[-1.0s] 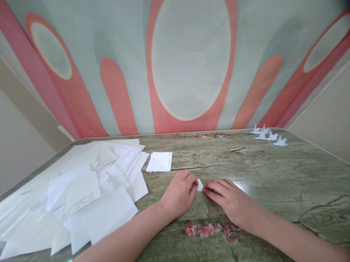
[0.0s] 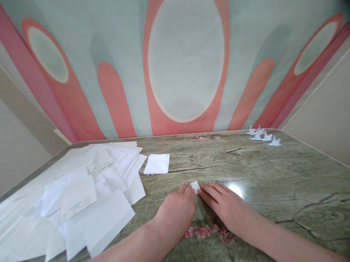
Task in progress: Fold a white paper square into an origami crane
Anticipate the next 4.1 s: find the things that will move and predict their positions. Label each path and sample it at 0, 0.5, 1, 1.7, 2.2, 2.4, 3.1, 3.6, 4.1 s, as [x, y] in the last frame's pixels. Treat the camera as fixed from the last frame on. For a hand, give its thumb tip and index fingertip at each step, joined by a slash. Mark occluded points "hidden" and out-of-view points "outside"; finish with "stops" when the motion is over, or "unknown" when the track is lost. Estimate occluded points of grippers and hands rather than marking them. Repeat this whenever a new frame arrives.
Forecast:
left hand: [188, 202]/[194, 194] [186, 202]/[190, 200] [188, 199]/[191, 199] [186, 203]/[189, 202] [189, 189]/[189, 188] [190, 188]/[191, 189] [190, 192]/[191, 197] [190, 190]/[191, 194] [190, 189]/[190, 191]

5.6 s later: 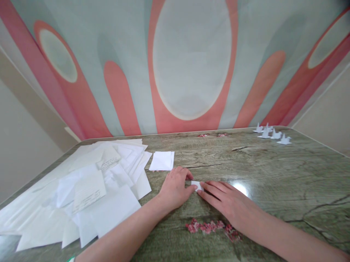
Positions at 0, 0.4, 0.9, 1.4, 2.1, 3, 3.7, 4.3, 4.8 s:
left hand: [195, 186]/[192, 180] [194, 187]/[190, 179] [188, 183]/[185, 177] [188, 205]/[196, 190] [187, 198]/[198, 185] [196, 190]/[203, 180] [199, 187]/[203, 181] [200, 190]/[206, 190] [205, 213]/[207, 192]
right hand: [216, 201]/[199, 193] [215, 201]/[199, 192] [216, 203]/[199, 193] [215, 202]/[199, 192] [221, 188]/[205, 179] [213, 189]/[207, 187] [208, 187]/[205, 188] [206, 183]/[207, 187] [207, 184]/[210, 187]

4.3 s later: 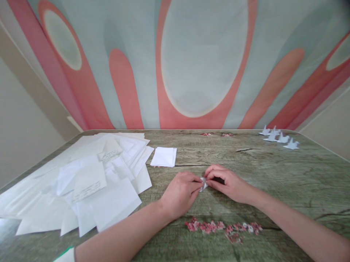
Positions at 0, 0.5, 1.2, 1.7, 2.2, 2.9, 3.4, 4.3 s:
left hand: [202, 189]/[208, 189] [205, 212]/[208, 192] [206, 213]/[209, 191] [206, 213]/[210, 190] [207, 214]/[211, 194] [207, 215]/[209, 195] [206, 215]/[208, 194] [208, 218]/[209, 193]

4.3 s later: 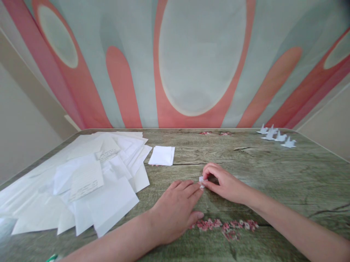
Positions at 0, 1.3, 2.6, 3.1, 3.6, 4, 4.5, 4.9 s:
small folded white origami paper: [202, 182] [202, 181] [203, 180] [202, 181] [202, 183] [204, 180] [204, 166] [202, 163]
left hand: [205, 215]/[206, 191] [204, 214]/[205, 193] [206, 210]/[207, 190] [205, 209]/[204, 194] [198, 195]/[202, 188] [202, 184]/[198, 186] [205, 172]/[201, 175] [204, 169]/[201, 175]
right hand: [204, 182]/[206, 182] [204, 182]/[205, 173] [209, 176]/[208, 172] [206, 179]/[206, 173] [204, 184]/[207, 178] [205, 182]/[208, 175] [207, 167]/[207, 172] [207, 160]/[206, 170]

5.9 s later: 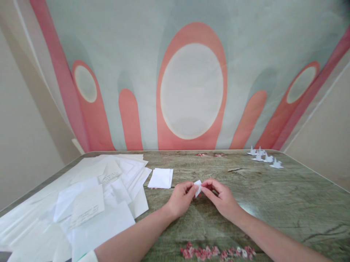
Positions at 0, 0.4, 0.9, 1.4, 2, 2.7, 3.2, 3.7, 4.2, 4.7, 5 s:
left hand: [198, 186]/[196, 197] [199, 188]/[198, 198] [199, 190]/[198, 200] [202, 192]/[201, 199] [199, 190]/[199, 192] [198, 190]/[197, 190] [199, 190]/[197, 191] [199, 190]/[197, 191] [200, 192]/[198, 193] [199, 190]/[196, 191] [199, 188]/[196, 188]

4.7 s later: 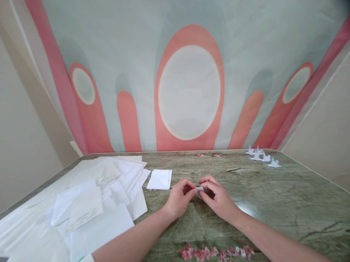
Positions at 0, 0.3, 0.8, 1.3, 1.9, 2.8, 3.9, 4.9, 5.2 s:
left hand: [198, 190]/[195, 191] [198, 189]/[195, 189] [199, 192]/[196, 193] [197, 194]/[197, 191] [198, 195]/[197, 195] [194, 194]/[197, 194] [203, 220]/[203, 201] [196, 199]/[198, 201] [194, 199]/[195, 201]

